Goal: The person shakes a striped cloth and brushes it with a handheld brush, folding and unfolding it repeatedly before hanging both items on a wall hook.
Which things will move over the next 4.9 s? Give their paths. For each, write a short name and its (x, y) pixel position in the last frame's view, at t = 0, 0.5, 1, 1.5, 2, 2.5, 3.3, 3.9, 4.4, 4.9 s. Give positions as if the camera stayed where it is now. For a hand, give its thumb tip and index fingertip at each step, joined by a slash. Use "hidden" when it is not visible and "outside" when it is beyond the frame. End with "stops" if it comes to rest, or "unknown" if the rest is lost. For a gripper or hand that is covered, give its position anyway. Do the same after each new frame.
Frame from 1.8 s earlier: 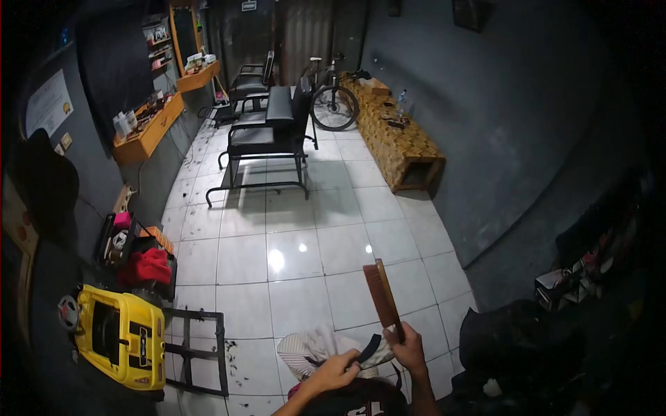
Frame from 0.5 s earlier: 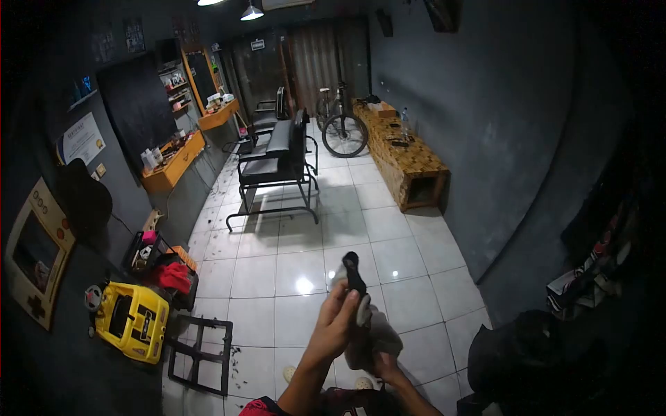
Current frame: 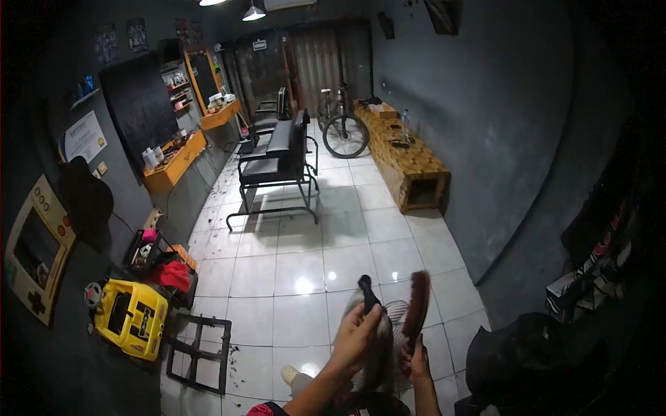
white striped cloth: (381, 338) (372, 347) (385, 328) (382, 333) (367, 317) (367, 315) (334, 303) (370, 324) (375, 350) (355, 321)
brown wooden hand brush: (416, 312) (397, 370) (406, 344) (416, 303) (388, 361) (361, 358) (355, 357) (415, 294) (442, 307) (428, 265)
left hand: (379, 309)/(382, 306) (374, 306)/(375, 301) (377, 300)/(372, 298) (380, 310)/(357, 279) (348, 301)/(316, 269) (369, 313)/(306, 286) (334, 333)/(307, 309) (385, 322)/(356, 300) (361, 342)/(360, 329) (268, 271)/(272, 262)
right hand: (420, 335)/(404, 349) (401, 372)/(409, 380) (379, 356)/(372, 357) (419, 331)/(410, 344) (396, 369)/(399, 377) (368, 364)/(367, 362) (363, 370)/(364, 369) (382, 341)/(392, 331) (405, 336)/(413, 347) (448, 296)/(453, 279)

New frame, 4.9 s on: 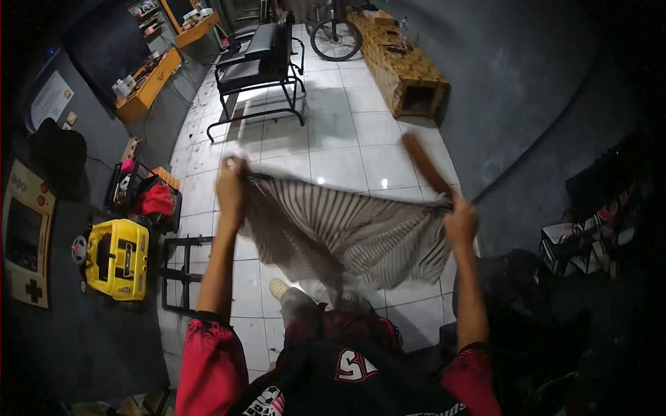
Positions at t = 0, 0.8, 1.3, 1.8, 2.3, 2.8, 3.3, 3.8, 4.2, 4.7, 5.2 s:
white striped cloth: (341, 231) (333, 267) (323, 284) (328, 296) (326, 300) (326, 302) (332, 299) (333, 276) (332, 284) (332, 290) (383, 308)
brown wooden hand brush: (429, 170) (429, 218) (388, 306) (389, 321) (359, 313) (351, 325) (341, 328) (390, 277) (394, 283) (409, 284) (446, 286)
left hand: (237, 174)/(242, 163) (245, 234)/(247, 219) (273, 333)/(279, 334) (274, 336)/(274, 346) (288, 321)/(287, 318) (290, 319)/(286, 320) (294, 323)/(291, 323) (270, 290)/(268, 290) (276, 311)/(273, 302) (278, 327)/(276, 319) (313, 334)/(309, 329)
right hand: (450, 211)/(457, 191) (433, 261)/(433, 241) (402, 331)/(397, 322) (396, 343)/(393, 343) (368, 332)/(372, 333) (358, 336)/(359, 335) (353, 338)/(355, 336) (390, 294)/(391, 293) (407, 306)/(407, 299) (432, 298)/(431, 292) (465, 305)/(464, 297)

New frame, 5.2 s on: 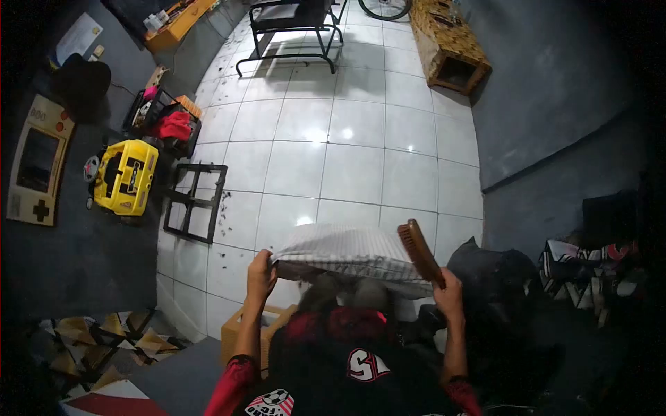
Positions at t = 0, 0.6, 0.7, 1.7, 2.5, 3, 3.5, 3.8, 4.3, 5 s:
white striped cloth: (346, 255) (329, 283) (333, 282) (314, 289) (310, 239) (290, 250) (268, 277) (268, 276) (259, 297) (242, 342)
brown wooden hand brush: (420, 254) (404, 284) (401, 272) (352, 244) (365, 261) (387, 224) (377, 271) (366, 233) hidden hidden
left hand: (272, 263)/(270, 257) (267, 295)/(267, 284) (277, 285)/(273, 277) (342, 267)/(362, 275) (316, 242)/(325, 235) (284, 230)/(294, 225) (241, 230)/(257, 232) (320, 266)/(317, 265) unknown
right hand: (435, 281)/(436, 272) (419, 313)/(418, 301) (410, 308)/(410, 298) (352, 285)/(355, 284) (359, 277)/(361, 278) (385, 269)/(369, 272) (383, 285)/(389, 288) (374, 276)/(360, 277) unknown

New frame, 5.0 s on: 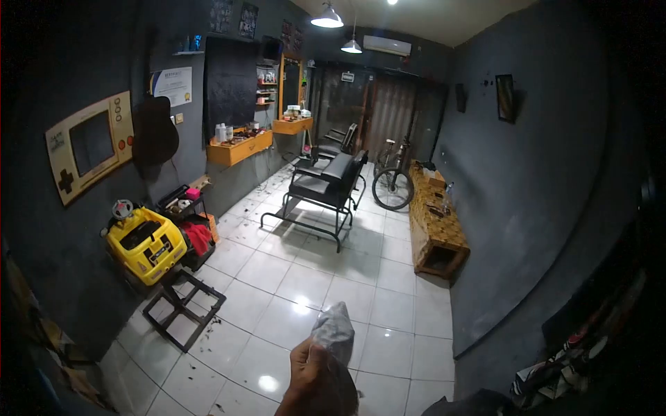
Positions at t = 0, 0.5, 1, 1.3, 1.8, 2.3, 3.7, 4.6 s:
white striped cloth: (337, 354) (368, 356) (354, 367) (383, 372) (356, 375) (348, 383) (318, 385) (299, 399)
brown wooden hand brush: hidden (393, 359) outside (424, 361) outside hidden (372, 366) (374, 364)
left hand: (321, 342)/(336, 344) (382, 369)/(370, 379) (346, 343)/(354, 349) (384, 375)/(369, 377) (352, 374)/(345, 360) (360, 381)/(375, 356) (323, 359)/(328, 360) (357, 399)/(333, 396)
right hand: (357, 410)/outside (374, 392)/(370, 393) outside (396, 387)/(383, 381) outside (364, 402)/(359, 404) (382, 390)/(375, 397) (383, 386)/(374, 396)

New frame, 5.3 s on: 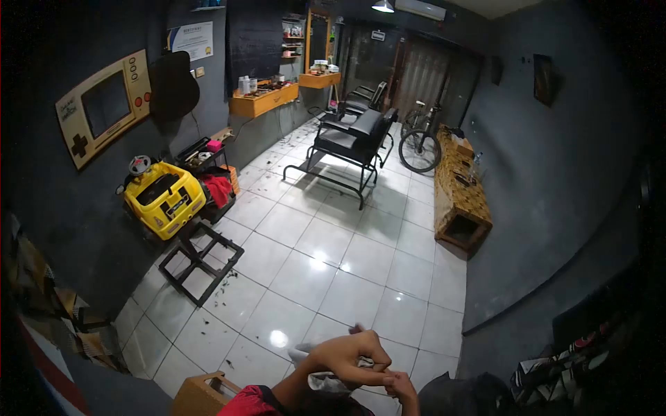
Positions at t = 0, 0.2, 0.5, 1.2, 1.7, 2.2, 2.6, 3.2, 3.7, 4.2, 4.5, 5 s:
white striped cloth: (329, 376) (339, 378) (341, 385) (342, 368) (368, 361) (374, 352) (383, 357) (377, 362) (376, 364) (390, 358) (370, 358) (386, 363)
brown wooden hand brush: (359, 333) (395, 336) (368, 388) (361, 378) (375, 333) (362, 388) (387, 348) (370, 393) (369, 381) (369, 367) (325, 331) (339, 343)
left hand: (387, 381)/(358, 371) (400, 387)/(371, 378) (382, 377)/(350, 368) (373, 371)/(343, 350) (385, 362)/(362, 347) (334, 328)/(316, 324) (385, 395)/(363, 382) (359, 358)/(332, 350) (401, 401)/(376, 384) (382, 373)/(349, 359) (406, 388)/(379, 371) (356, 367)/(323, 352)
right hand: (386, 371)/(381, 381) (392, 361)/(376, 371) (365, 384)/(371, 391) (363, 376)/(370, 384) (396, 355)/(390, 367) (366, 387)/(372, 394) (390, 372)/(381, 377) (374, 397)/(381, 401) (359, 373)/(365, 382) (379, 377)/(382, 384) (370, 365)/(369, 375) (370, 387)/(377, 389)

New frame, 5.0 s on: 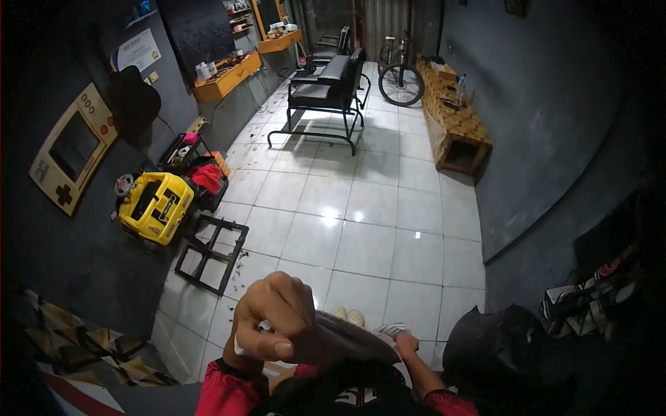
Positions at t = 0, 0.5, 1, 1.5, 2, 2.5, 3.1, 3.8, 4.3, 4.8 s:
white striped cloth: (339, 341) (305, 362) (308, 355) (306, 330) (311, 318) (298, 310) (331, 297) (355, 316) (346, 334) (335, 293)
brown wooden hand brush: (343, 302) (360, 308) (373, 312) (372, 296) (371, 269) (367, 341) (349, 311) (411, 255) (436, 243) (368, 323)
left hand: (287, 353)/(268, 333) (362, 373)/(325, 351) (244, 320)/(251, 326) (277, 239)/(286, 278) (282, 234)/(292, 265) (288, 247)/(282, 259) (364, 242)/(346, 227) (388, 295)/(379, 269) (374, 293)/(366, 290) (300, 210)/(318, 227)
right hand: (393, 340)/(401, 340) (364, 339)/(372, 344) (389, 330)/(393, 334) (350, 339)/(349, 335) (373, 309)/(361, 321) (371, 343)/(376, 345) (352, 327)/(350, 321) (376, 297)/(378, 292) (415, 289)/(413, 294) (376, 342)/(375, 336)

